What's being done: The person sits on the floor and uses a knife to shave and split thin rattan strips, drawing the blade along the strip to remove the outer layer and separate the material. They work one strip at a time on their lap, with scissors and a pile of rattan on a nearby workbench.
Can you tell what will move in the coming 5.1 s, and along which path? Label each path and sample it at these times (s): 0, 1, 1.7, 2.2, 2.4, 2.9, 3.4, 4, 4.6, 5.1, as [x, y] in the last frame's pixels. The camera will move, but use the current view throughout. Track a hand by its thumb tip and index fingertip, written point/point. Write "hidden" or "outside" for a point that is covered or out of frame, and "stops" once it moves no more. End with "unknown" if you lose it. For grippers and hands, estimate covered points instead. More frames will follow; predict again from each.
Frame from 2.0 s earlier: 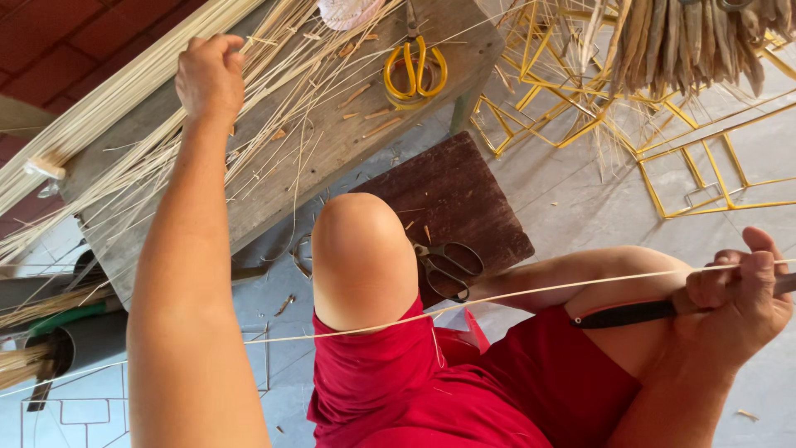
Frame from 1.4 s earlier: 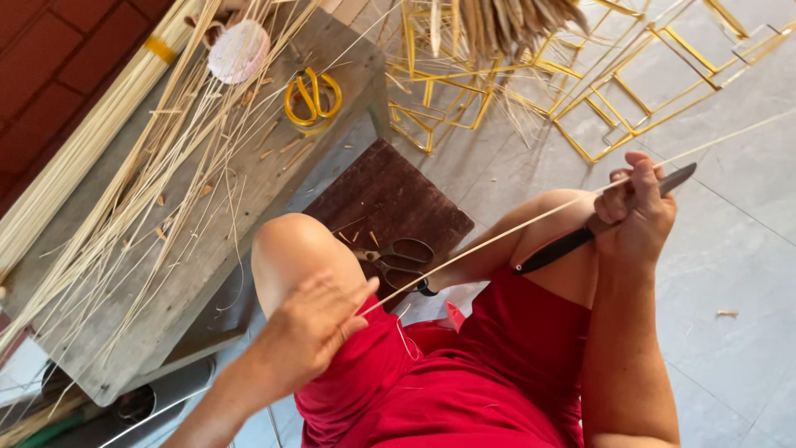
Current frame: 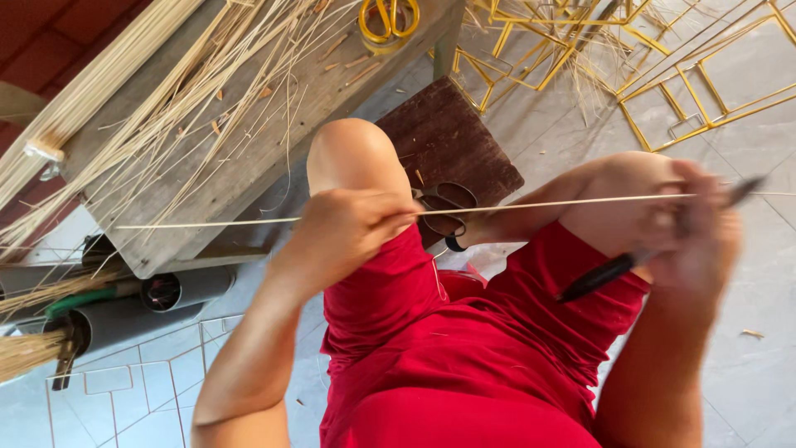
black-handled knife: [647, 251] [643, 264] [522, 279] [483, 259] [475, 249] [477, 231] [475, 231] [473, 231] stops
long thin rattan strip: [522, 205] [504, 178] [587, 185] [624, 210] [616, 209] [620, 207] [616, 208] stops
left hand: [413, 219]/[417, 211] [282, 144]/[294, 109] [456, 149]/[448, 112] [494, 182]/[493, 156] [494, 189]/[494, 160] [490, 196]/[494, 172] [490, 202]/[490, 177] [488, 204]/[489, 174] stops
right hand: [711, 191]/[678, 180] [689, 196]/[667, 212] [522, 254]/[506, 237] [476, 274]/[502, 188] [465, 265]/[484, 185] [468, 240]/[478, 187] [466, 239]/[476, 188] [464, 241]/[473, 189] [463, 243]/[473, 188] [458, 238]/[467, 190]

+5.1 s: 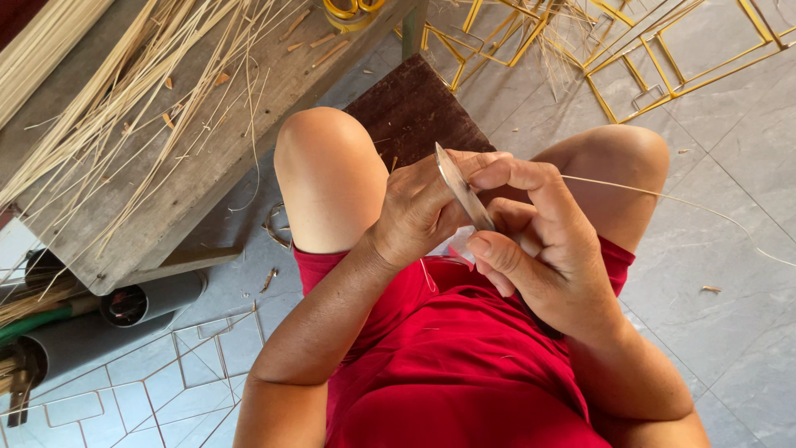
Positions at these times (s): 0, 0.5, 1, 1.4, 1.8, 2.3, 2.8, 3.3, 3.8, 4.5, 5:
black-handled knife: [485, 225] [488, 219] [518, 228] [517, 225] [515, 224] [509, 219] [505, 221] [489, 225] [490, 222] [505, 233] [516, 241]
long thin rattan strip: [634, 189] [635, 192] [645, 188] [636, 188] [637, 200] [632, 243] [631, 244] [620, 232] [622, 241] [630, 243] [623, 202]
left hand: [493, 198]/[492, 165] [486, 191]/[486, 167] [490, 175]/[490, 154] [478, 174]/[473, 157] [464, 172]/[460, 167] [458, 166]/[455, 169] [452, 166]/[449, 167] [438, 149]/[442, 152] [447, 156]/[448, 153] [456, 156]/[458, 152] [461, 158]/[461, 145]
right hand: [477, 236]/[481, 183] [477, 229]/[485, 179] [510, 192]/[493, 167] [516, 184]/[490, 164] [508, 187]/[492, 172] [509, 177]/[486, 165] [501, 183]/[478, 161] [474, 217]/[472, 146] [477, 220]/[474, 154] [506, 234]/[486, 172] [530, 210]/[497, 162]

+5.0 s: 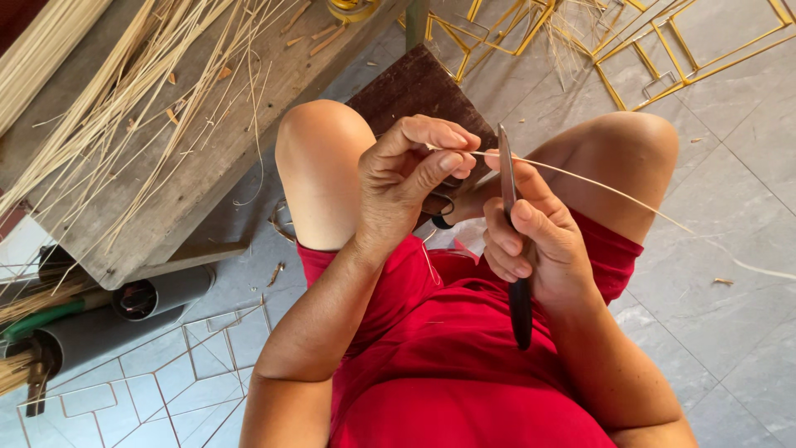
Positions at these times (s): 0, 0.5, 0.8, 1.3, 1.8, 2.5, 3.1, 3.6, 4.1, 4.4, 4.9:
black-handled knife: [514, 236] [501, 248] [515, 239] [529, 236] [527, 229] [525, 232] [514, 228] [510, 222] [511, 223] [521, 214] [505, 219]
long thin rattan strip: [622, 195] [611, 229] [626, 244] [668, 258] [671, 263] [667, 264] [655, 262] [659, 262] [659, 267] [670, 264] [638, 261]
left hand: [457, 153]/[456, 140] [450, 153]/[458, 141] [465, 160]/[469, 149] [476, 166]/[478, 157] [482, 170]/[498, 142] [473, 163]/[488, 149] [464, 160]/[478, 144] [465, 155]/[476, 148] [466, 153]/[468, 152] [452, 156]/[457, 144] [440, 145]/[441, 148]
right hand: [526, 205]/[494, 156] [502, 234]/[478, 185] [507, 204]/[479, 144] [504, 187]/[475, 145] [501, 177]/[470, 145] [503, 182]/[471, 153] [488, 181]/[463, 150] [489, 171]/[464, 146] [483, 177]/[463, 141] [497, 165]/[470, 136] [487, 168]/[456, 143]

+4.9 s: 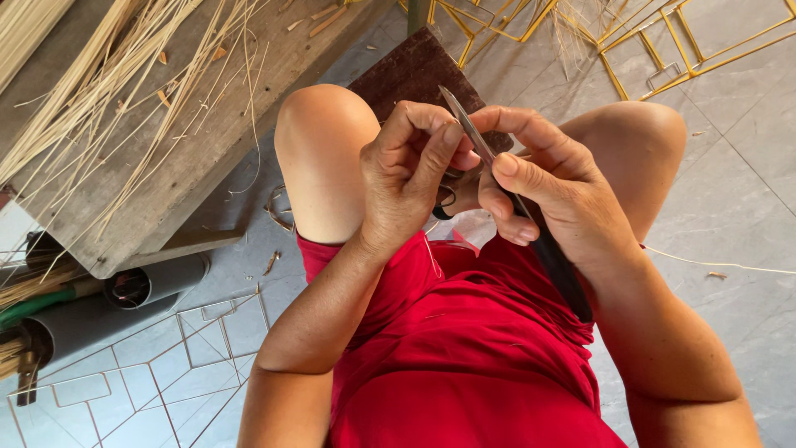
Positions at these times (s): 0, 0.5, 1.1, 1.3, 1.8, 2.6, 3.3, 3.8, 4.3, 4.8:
black-handled knife: [521, 208] [526, 210] [522, 215] [525, 214] [546, 222] [544, 231] [551, 241] [509, 220] [502, 217] [513, 226]
long thin rattan strip: [659, 253] [661, 252] [656, 251] [658, 252] [689, 260] [654, 249] [671, 252] [623, 232] stops
left hand: [452, 130]/[453, 133] [451, 134]/[456, 137] [454, 134]/[457, 136] [451, 135]/[454, 136] [444, 136]/[446, 135] [444, 131]/[452, 117] [439, 117]/[443, 115] [447, 134]/[452, 129] stops
right hand: [504, 155]/[470, 128] [510, 164]/[474, 126] [501, 179]/[479, 129] [502, 179]/[478, 131] [510, 181]/[488, 133] [512, 201]/[495, 151] [527, 219]/[504, 158] [486, 202]/[484, 127] [477, 193]/[473, 133] [502, 194]/[488, 124]

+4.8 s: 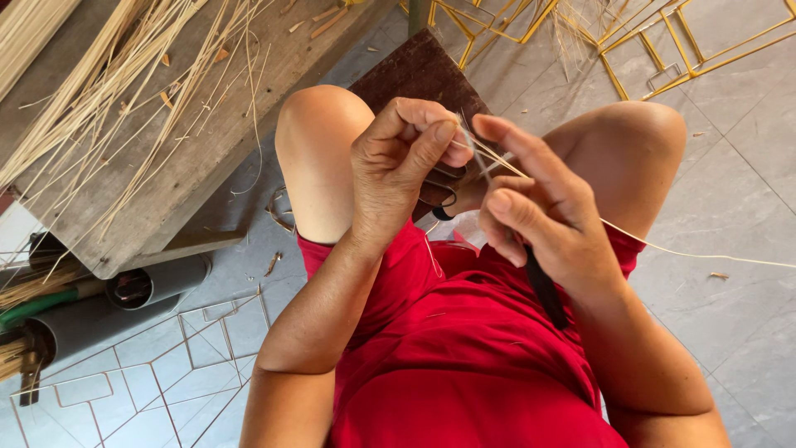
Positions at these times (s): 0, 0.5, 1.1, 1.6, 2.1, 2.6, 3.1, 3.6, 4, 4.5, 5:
black-handled knife: [510, 224] [507, 218] [508, 223] [528, 222] [528, 230] [509, 241] [556, 219] [519, 238] [568, 223] [522, 234] [561, 225]
long thin rattan strip: [622, 231] [622, 229] [620, 228] [632, 234] [628, 229] [618, 199] [569, 166] [561, 174] [543, 185] [528, 194] [516, 200]
left hand: [447, 127]/[446, 123] [455, 132]/[451, 133] [446, 126]/[448, 129] [447, 130]/[451, 126] [476, 148]/[484, 136] [447, 161]/[464, 170] [308, 179]/[334, 185] [456, 229]/[469, 176] [371, 243]/[407, 221] [403, 265]/[409, 213] [357, 267]/[381, 246]
right hand: [498, 191]/[484, 121] [492, 185]/[476, 125] [495, 192]/[489, 119] [507, 190]/[499, 134] [508, 202]/[516, 146] [499, 214]/[501, 188] [561, 189]/[571, 156] [507, 208]/[516, 183] [569, 192]/[578, 167] [507, 222]/[515, 193] [556, 199]/[562, 176]

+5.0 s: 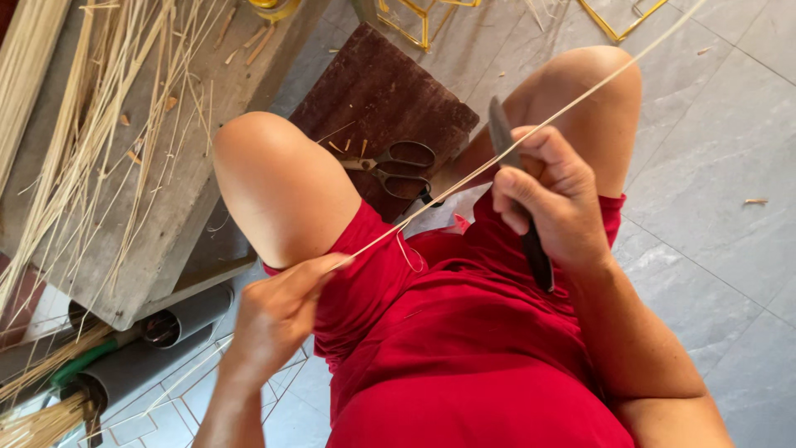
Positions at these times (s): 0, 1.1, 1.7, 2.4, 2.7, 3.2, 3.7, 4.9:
black-handled knife: [520, 195] [515, 187] [456, 223] [492, 205] [488, 202] [458, 225] [481, 208] [458, 223]
long thin rattan strip: [466, 179] [459, 170] [445, 173] [451, 193] [449, 190] [435, 200] [441, 210] [435, 204]
left hand: [325, 279]/[341, 255] [317, 280]/[330, 262] [415, 220]/[428, 202] [376, 273]/[385, 258] [385, 281]/[387, 247] [415, 224]/[419, 200] [414, 257]/[418, 226] [417, 227]/[421, 225]
right hand: [509, 170]/[510, 143] [500, 160]/[500, 131] [428, 213]/[429, 188] [474, 189]/[474, 170] [466, 189]/[469, 168] [440, 213]/[440, 193] [462, 196]/[458, 183] [442, 212]/[441, 196]

